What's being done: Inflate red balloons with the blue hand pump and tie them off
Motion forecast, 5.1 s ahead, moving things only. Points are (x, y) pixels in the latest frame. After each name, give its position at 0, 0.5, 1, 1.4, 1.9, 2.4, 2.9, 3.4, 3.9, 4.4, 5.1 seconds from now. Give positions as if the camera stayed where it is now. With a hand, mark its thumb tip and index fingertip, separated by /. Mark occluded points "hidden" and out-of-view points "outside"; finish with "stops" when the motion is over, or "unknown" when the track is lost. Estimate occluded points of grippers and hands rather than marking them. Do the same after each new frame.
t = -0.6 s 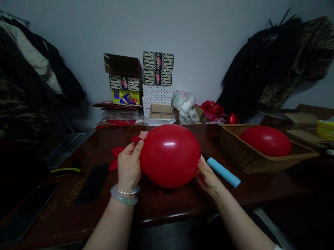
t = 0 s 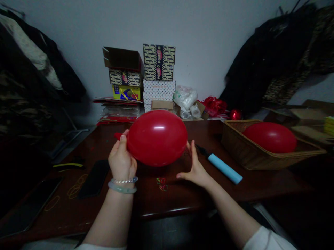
inflated red balloon: (157, 138) (151, 142) (154, 144) (175, 153) (177, 149) (180, 153) (179, 148) (184, 153) (189, 167) stops
small rubber band: hidden hidden (174, 175) (191, 144) (187, 152) (183, 163) (187, 153) (187, 147) (181, 152) (177, 150) (180, 150)
left hand: (125, 136)/(128, 132) (136, 138)/(139, 133) (149, 143)/(154, 136) (179, 160)/(187, 158) (179, 158)/(187, 155) (177, 157)/(185, 154) (179, 159)/(186, 159) (178, 155)/(182, 154) (175, 151)/(180, 149) (176, 152)/(177, 145) (178, 152)/(180, 148)
right hand: (177, 176)/(192, 142) (166, 186)/(167, 186) (176, 173)/(176, 175) (195, 145)/(196, 146) (192, 155)/(189, 153) (184, 166)/(190, 168) (197, 155)/(187, 147) (185, 153)/(184, 139) (178, 158)/(177, 144) (179, 154)/(175, 146) (182, 153)/(175, 149)

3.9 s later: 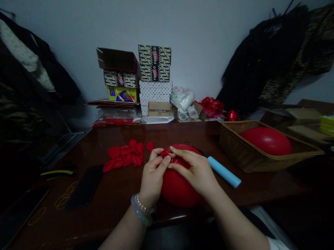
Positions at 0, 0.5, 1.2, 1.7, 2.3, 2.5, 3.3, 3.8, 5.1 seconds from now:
inflated red balloon: (182, 176) (182, 176) (184, 176) (186, 170) (183, 172) (187, 178) (178, 173) (175, 175) (181, 173)
small rubber band: (174, 160) (170, 157) (173, 158) (173, 164) (173, 172) (175, 169) (179, 166) (172, 158) hidden
left hand: (168, 158)/(174, 156) (169, 160)/(170, 151) (171, 159)/(173, 155) (166, 160)/(170, 157) (166, 175)/(172, 175) (168, 175)/(169, 180) (175, 171)/(173, 180) (168, 158)/(172, 148) (171, 160)/(175, 157)
right hand: (171, 166)/(169, 151) (172, 161)/(168, 153) (175, 160)/(168, 156) (174, 164)/(166, 161) (178, 174)/(169, 175) (186, 168)/(178, 168) (190, 158)/(183, 157) (182, 166)/(174, 164) (176, 163)/(175, 162)

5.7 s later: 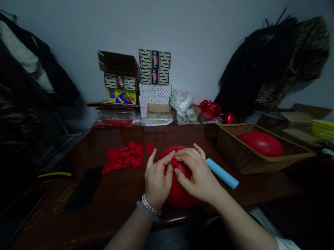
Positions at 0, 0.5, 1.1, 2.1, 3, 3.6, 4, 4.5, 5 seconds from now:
inflated red balloon: (181, 176) (189, 181) (191, 190) (186, 188) (181, 178) (176, 174) (177, 176) stops
small rubber band: hidden hidden (180, 167) (180, 158) (178, 155) (177, 162) (175, 163) hidden hidden
left hand: (170, 165)/(174, 158) (175, 167)/(179, 167) (174, 166)/(181, 166) (173, 162)/(176, 161) (171, 164)/(175, 162) (172, 164)/(173, 162) (172, 162)/(173, 162) (171, 162)/(171, 160) (170, 164)/(172, 164)
right hand: (179, 170)/(173, 163) (180, 160)/(174, 157) (186, 169)/(188, 173) (185, 155)/(189, 160) (182, 153)/(176, 151) (179, 160)/(175, 156) (175, 164)/(171, 158) (176, 163)/(173, 163) (174, 164)/(172, 164)

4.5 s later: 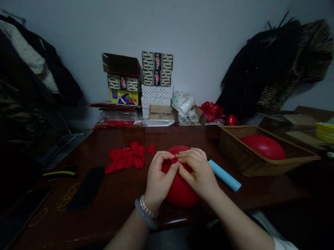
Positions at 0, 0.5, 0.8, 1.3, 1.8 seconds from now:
inflated red balloon: (182, 176) (182, 176) (184, 176) (189, 172) (180, 174)
left hand: (175, 162)/(175, 160) (174, 164)/(175, 164) (172, 166)/(173, 166) (170, 166)/(172, 167) (164, 162)/(166, 164)
right hand: (179, 164)/(177, 163) (178, 165)/(175, 164) (176, 167)/(173, 165) stops

